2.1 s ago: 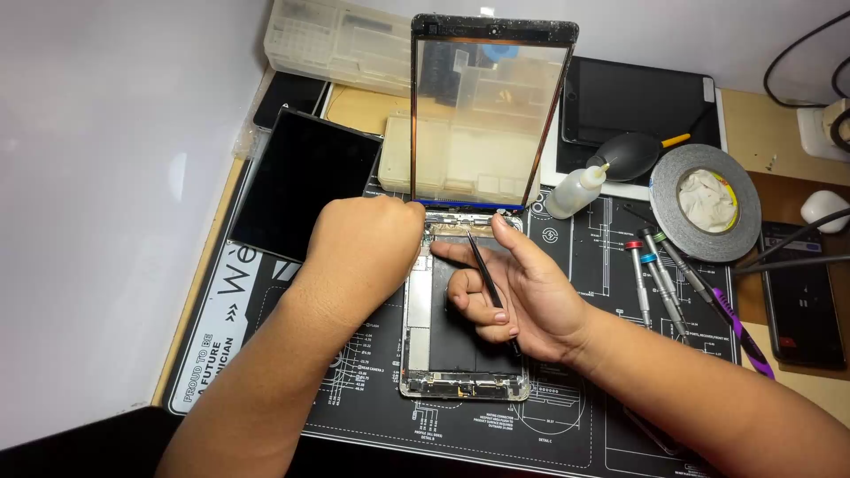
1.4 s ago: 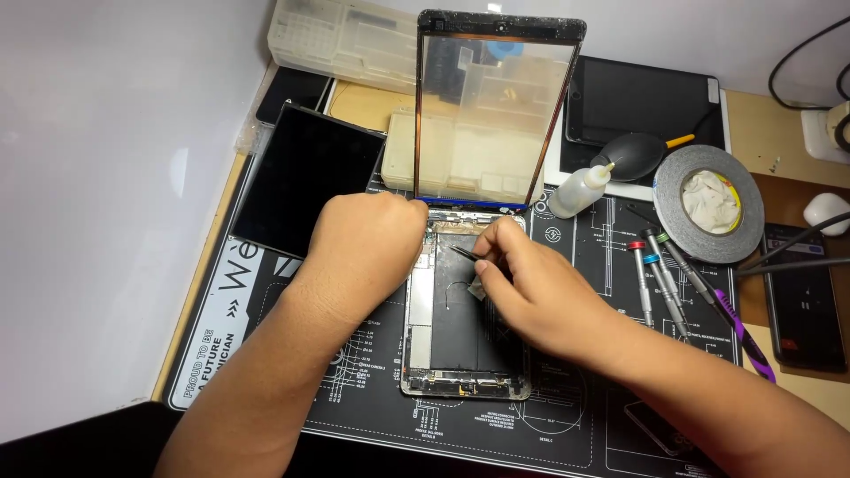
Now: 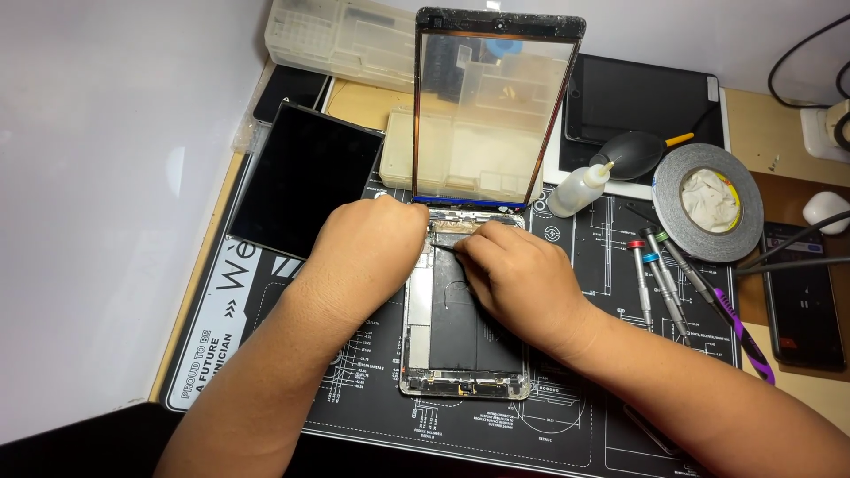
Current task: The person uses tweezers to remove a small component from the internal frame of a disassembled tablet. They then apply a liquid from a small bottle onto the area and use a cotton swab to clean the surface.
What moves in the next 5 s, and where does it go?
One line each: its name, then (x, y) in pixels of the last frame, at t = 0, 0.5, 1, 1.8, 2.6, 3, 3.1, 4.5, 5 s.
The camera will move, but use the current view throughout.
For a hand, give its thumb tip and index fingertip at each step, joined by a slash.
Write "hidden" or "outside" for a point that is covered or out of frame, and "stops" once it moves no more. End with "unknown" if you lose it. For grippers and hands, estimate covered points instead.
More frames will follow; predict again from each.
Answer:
left hand: (398, 229)/(403, 233) (401, 227)/(404, 232) (400, 226)/(403, 231) (403, 229)/(404, 240) (408, 224)/(410, 234) (407, 223)/(417, 226) stops
right hand: (469, 251)/(466, 255) (467, 253)/(468, 260) (466, 251)/(465, 255) (475, 267)/(461, 248) (469, 259)/(460, 251) stops

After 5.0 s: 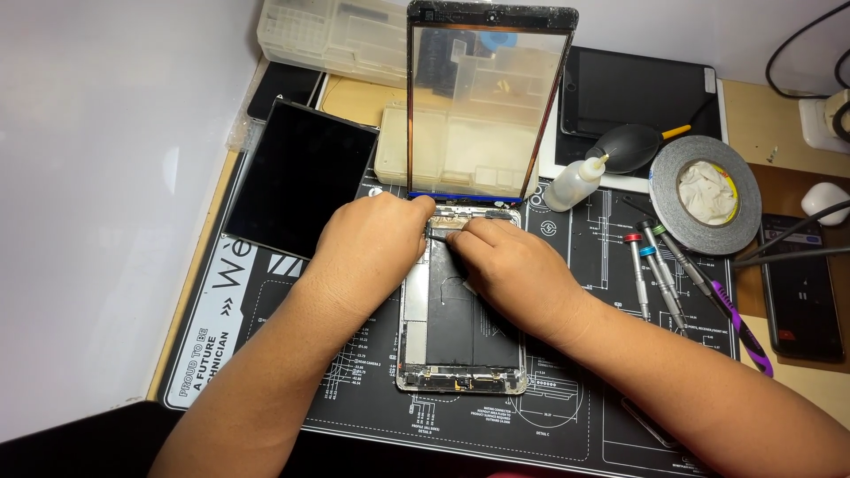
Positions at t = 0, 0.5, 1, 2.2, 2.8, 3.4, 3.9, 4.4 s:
black tweezers: (438, 239) (437, 238) (439, 238) (439, 237) (441, 233) (439, 235) (455, 248) (490, 252)
left hand: (407, 219)/(411, 224) (416, 218)/(407, 230) (408, 223)/(408, 229) (397, 226)/(400, 220) (412, 214)/(401, 218) (422, 211)/(413, 219) (424, 212)/(417, 224) (412, 231)/(404, 242)
right hand: (467, 249)/(459, 248) (469, 248)/(460, 246) (466, 248)/(458, 247) (466, 248)/(458, 246) (466, 243)/(460, 242) (463, 242)/(457, 242) (467, 247)/(465, 245) (498, 246)/(502, 235)

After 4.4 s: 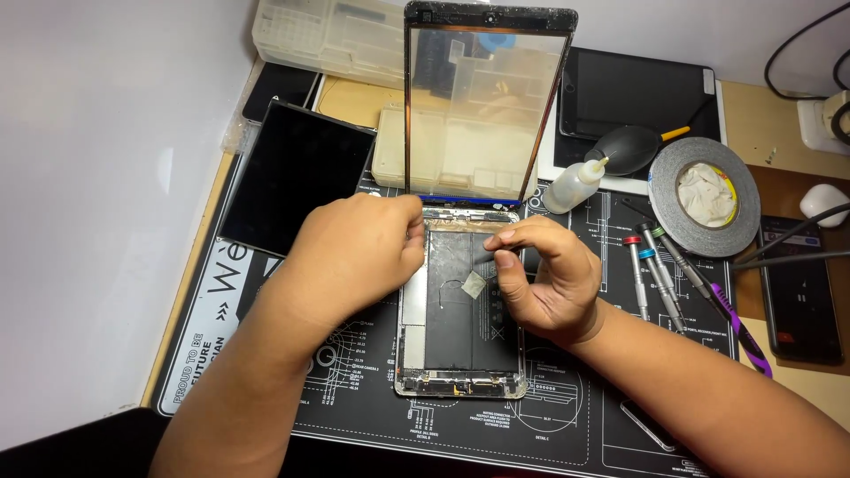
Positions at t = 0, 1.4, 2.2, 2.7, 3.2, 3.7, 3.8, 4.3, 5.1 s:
black tweezers: (489, 256) (482, 294) (494, 282) (494, 286) (496, 282) (494, 286) (496, 282) (495, 282) (484, 303)
left hand: (409, 235)/(402, 246) (385, 295)/(378, 287) (398, 293)/(405, 272) (399, 293)/(405, 264) (394, 298)/(400, 269) (394, 297)/(401, 265) (394, 296)/(417, 276) (395, 298)/(411, 283) (391, 297)/(412, 271)
right hand: (497, 251)/(501, 239) (470, 242)/(420, 239) (501, 215)/(427, 235) (513, 206)/(428, 236) (522, 195)/(429, 237) (512, 202)/(428, 237) (516, 195)/(430, 242) (508, 195)/(433, 243) (493, 213)/(420, 253)

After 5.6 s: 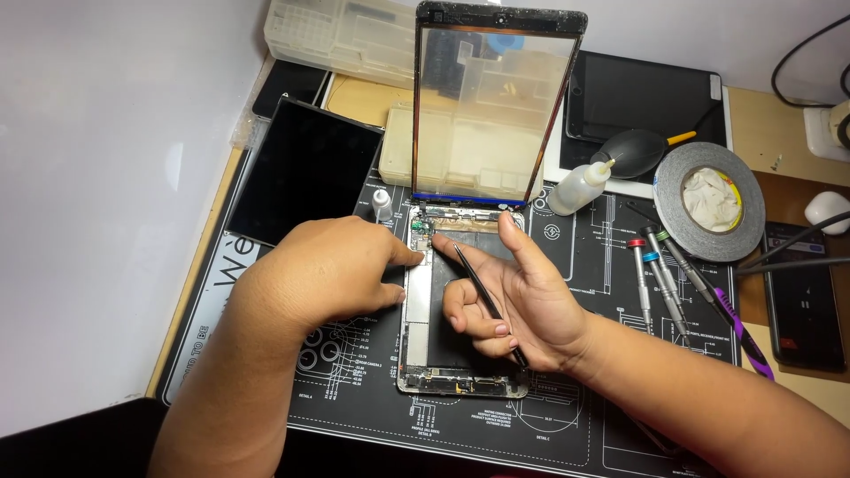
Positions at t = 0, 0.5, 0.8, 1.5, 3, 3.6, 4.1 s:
black tweezers: (487, 303) (481, 305) (472, 300) (474, 309) (509, 285) (485, 299) (508, 282)
left hand: (396, 293)/(420, 263) (397, 291)/(421, 269) (397, 287)/(420, 258) (387, 283)/(401, 280) (376, 272)/(402, 279) stops
right hand: (503, 212)/(428, 249) (505, 215)/(421, 250) (501, 219)/(423, 234) (512, 215)/(418, 243) (547, 195)/(433, 244) (537, 207)/(426, 248) (543, 192)/(429, 242)

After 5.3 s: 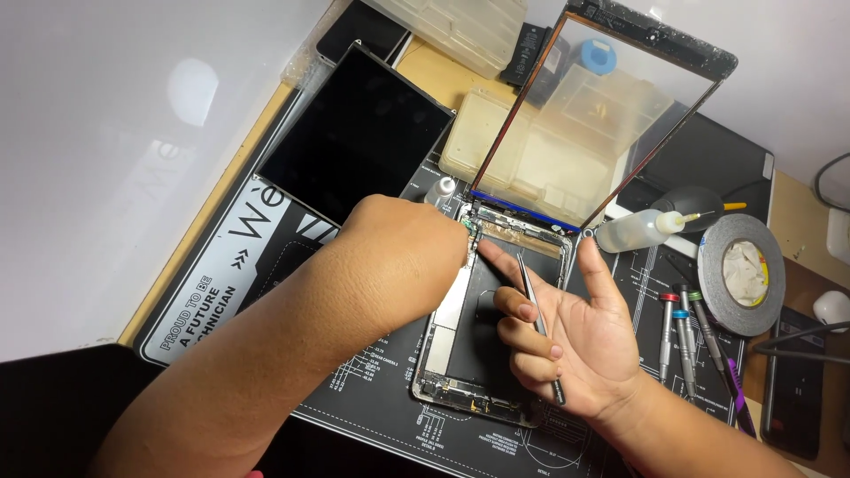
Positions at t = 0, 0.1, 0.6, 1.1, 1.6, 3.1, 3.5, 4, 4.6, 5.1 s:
black tweezers: (539, 325) (540, 326) (548, 295) (579, 311) hidden hidden hidden hidden hidden hidden
left hand: (419, 264)/(437, 274) (417, 262)/(434, 278) (433, 261)/(452, 278) (436, 280)/(470, 288) (446, 257)/(468, 268) (436, 243)/(442, 252) (435, 239)/(440, 250) (438, 241)/(440, 249) stops
right hand: (587, 239)/(484, 249) (587, 241)/(482, 251) (547, 314)/(547, 316) (580, 332)/(608, 340) (525, 303)/(528, 292) (488, 251)/(494, 249) (487, 255)/(492, 248) (484, 254)/(491, 249) stops

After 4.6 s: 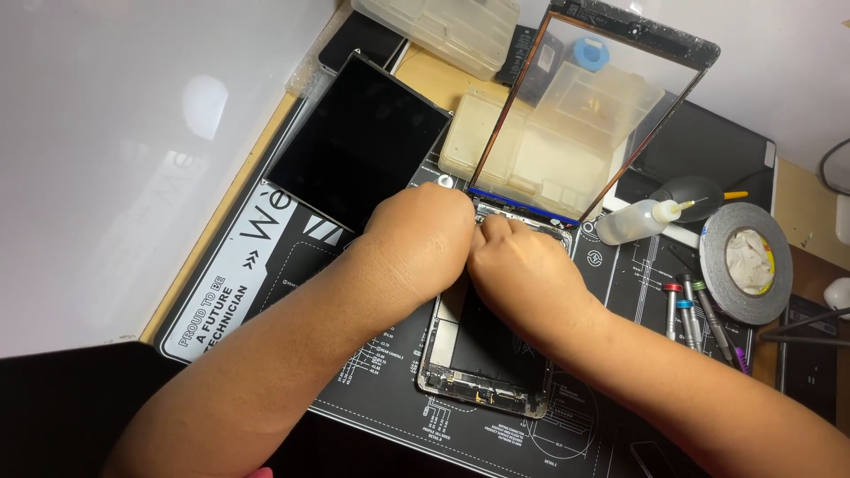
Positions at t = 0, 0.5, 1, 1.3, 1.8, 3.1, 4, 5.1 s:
left hand: (440, 237)/(443, 235) (444, 234)/(447, 240) (438, 237)/(443, 242) (440, 240)/(443, 245) (439, 238)/(440, 233) (448, 246)/(437, 235) (451, 239)/(444, 242) (436, 250)/(454, 266)
right hand: (482, 251)/(492, 248) (481, 253)/(490, 246) (495, 240)/(500, 248) (488, 238)/(495, 247) (484, 242)/(488, 244) (477, 250)/(488, 248) (510, 258)/(496, 228) (555, 233)/(482, 244)

